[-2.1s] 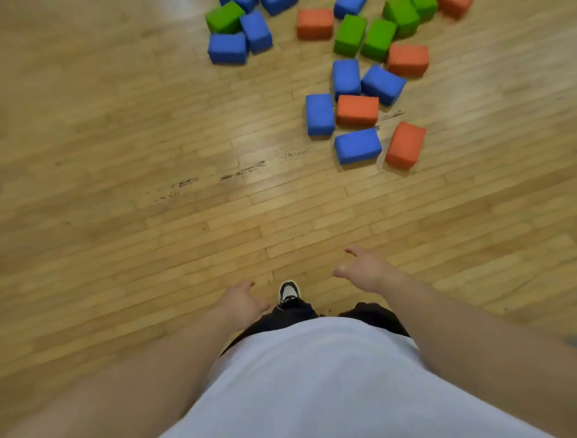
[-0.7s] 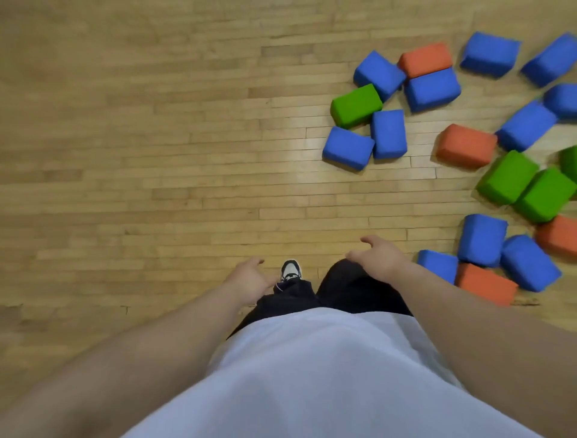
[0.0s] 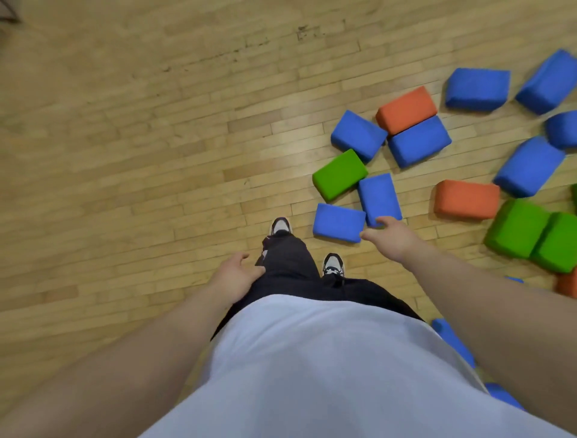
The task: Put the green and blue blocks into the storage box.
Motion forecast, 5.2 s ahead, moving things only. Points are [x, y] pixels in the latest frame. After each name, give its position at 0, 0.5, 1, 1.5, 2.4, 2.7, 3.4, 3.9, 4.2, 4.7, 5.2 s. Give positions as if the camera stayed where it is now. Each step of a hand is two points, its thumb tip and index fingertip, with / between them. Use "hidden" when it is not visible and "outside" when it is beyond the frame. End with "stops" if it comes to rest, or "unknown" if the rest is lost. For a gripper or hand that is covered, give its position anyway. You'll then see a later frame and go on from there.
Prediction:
green foam block: [340, 175] [340, 175] [340, 175] [350, 172] [369, 179] [431, 159] [507, 303] outside outside outside outside
blue foam block: [380, 199] [380, 199] [380, 199] [380, 199] [380, 220] [443, 212] [411, 354] outside outside outside outside
left hand: [264, 268]/[250, 254] [287, 166]/[279, 159] [327, 179]/[320, 166] [341, 176]/[341, 160] [364, 186]/[366, 164] [418, 167]/[429, 135] [486, 283]/[566, 291] outside outside outside outside
right hand: [361, 232]/[376, 219] [351, 169]/[369, 164] [334, 185]/[355, 178] [345, 187]/[364, 179] [382, 203]/[405, 190] [453, 194]/[502, 187] [446, 367]/outside outside outside outside outside

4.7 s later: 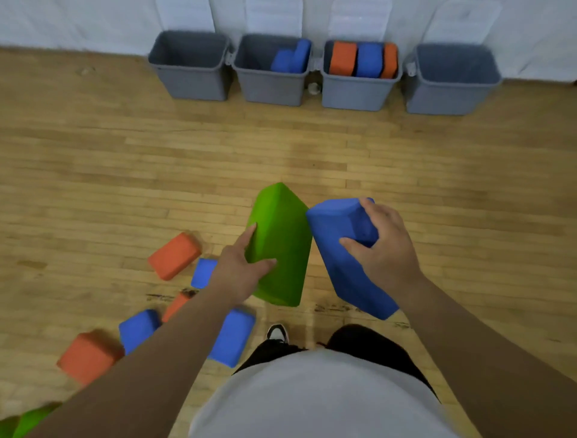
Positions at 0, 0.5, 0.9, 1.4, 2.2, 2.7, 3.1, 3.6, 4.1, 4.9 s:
green foam block: [279, 244] [303, 112] [276, 44] outside outside [253, 46] [260, 62] stops
blue foam block: [352, 257] [360, 133] [328, 55] outside outside [272, 40] [266, 55] [256, 58] stops
left hand: [277, 261]/[254, 222] [297, 125]/[279, 103] [274, 57]/[255, 43] outside outside [249, 47]/[244, 44] [257, 48]/[252, 49] [250, 53]/[245, 45] [242, 33]/[238, 33] outside
right hand: [344, 237]/[362, 198] [355, 110]/[370, 83] [322, 33]/[330, 9] outside outside [277, 26]/[285, 21] [273, 38]/[280, 36] [261, 49]/[267, 46] [258, 29]/[270, 33] outside

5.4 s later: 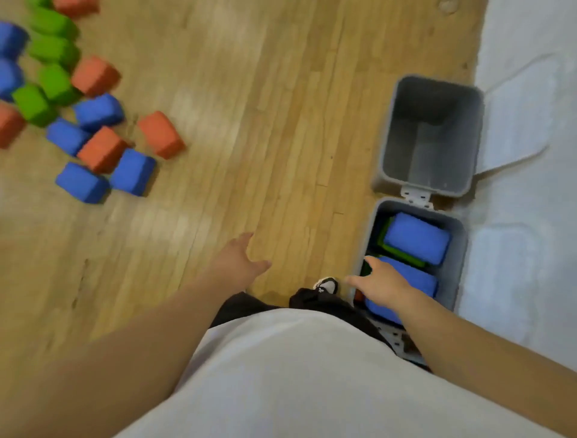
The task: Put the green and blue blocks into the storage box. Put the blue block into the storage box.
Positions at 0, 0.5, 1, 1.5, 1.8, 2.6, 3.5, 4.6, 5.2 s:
left hand: [270, 258]/[250, 228] [66, 395]/[49, 389] outside outside outside outside outside outside outside
right hand: [343, 276]/[364, 256] [87, 316]/[106, 278] [36, 277]/[60, 248] outside outside outside outside outside outside

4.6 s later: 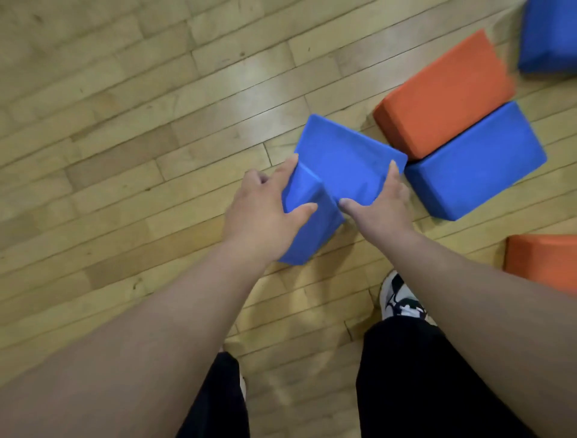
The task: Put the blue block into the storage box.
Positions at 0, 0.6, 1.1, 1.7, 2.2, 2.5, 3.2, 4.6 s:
blue foam block: [308, 217] [301, 217] [289, 277] hidden hidden hidden hidden hidden
blue foam block: [352, 161] [347, 164] [362, 199] hidden hidden hidden hidden hidden
left hand: [311, 200]/[289, 153] [287, 188]/[270, 153] [284, 259]/[257, 205] unknown
right hand: [341, 200]/[393, 164] [353, 194]/[410, 160] [368, 221]/[434, 161] unknown

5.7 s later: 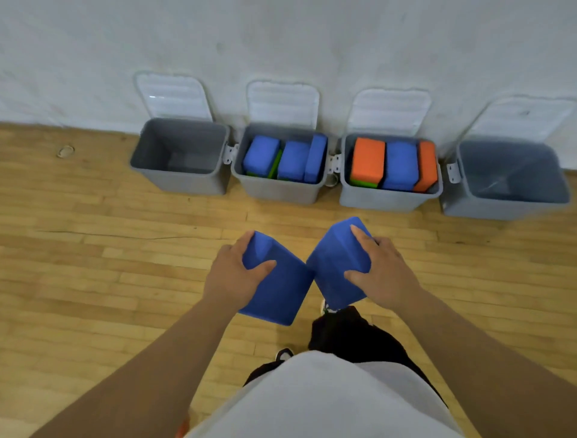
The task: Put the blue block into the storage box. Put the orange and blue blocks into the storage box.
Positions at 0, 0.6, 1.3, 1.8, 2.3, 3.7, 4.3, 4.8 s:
blue foam block: [275, 279] [252, 122] [257, 117] [265, 131] [264, 139] [244, 93] hidden hidden
blue foam block: [341, 263] [297, 116] [286, 127] [293, 137] [295, 141] [273, 95] hidden hidden
left hand: [271, 258]/[249, 226] [249, 115]/[235, 95] [264, 116]/[269, 108] [276, 130]/[281, 119] [271, 154]/[276, 136] [248, 131]/[227, 143] [332, 316]/[335, 349] outside
right hand: [347, 269]/[357, 225] [302, 120]/[303, 91] [290, 126]/[295, 116] [295, 130]/[295, 121] [286, 152]/[291, 135] [268, 109]/[259, 100] [269, 306]/[240, 315] outside

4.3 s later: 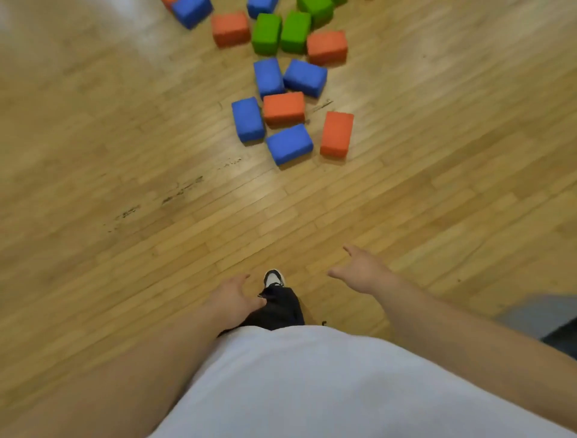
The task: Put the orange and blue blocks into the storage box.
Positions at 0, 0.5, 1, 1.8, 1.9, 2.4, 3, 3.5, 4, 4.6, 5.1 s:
orange foam block: [168, 3] [168, 3] [168, 3] [168, 3] [168, 3] [168, 3] [168, 3] [168, 3] outside outside outside
blue foam block: [191, 10] [191, 10] [191, 10] [191, 10] [191, 10] [191, 10] [191, 10] [191, 10] [202, 3] outside outside
left hand: [266, 299]/[250, 273] [237, 166]/[222, 159] [167, 88]/[155, 99] outside outside outside outside outside outside outside outside
right hand: [326, 267]/[346, 242] [295, 159]/[313, 148] [207, 42]/[219, 38] outside outside outside outside outside [188, 0]/[209, 0] outside outside

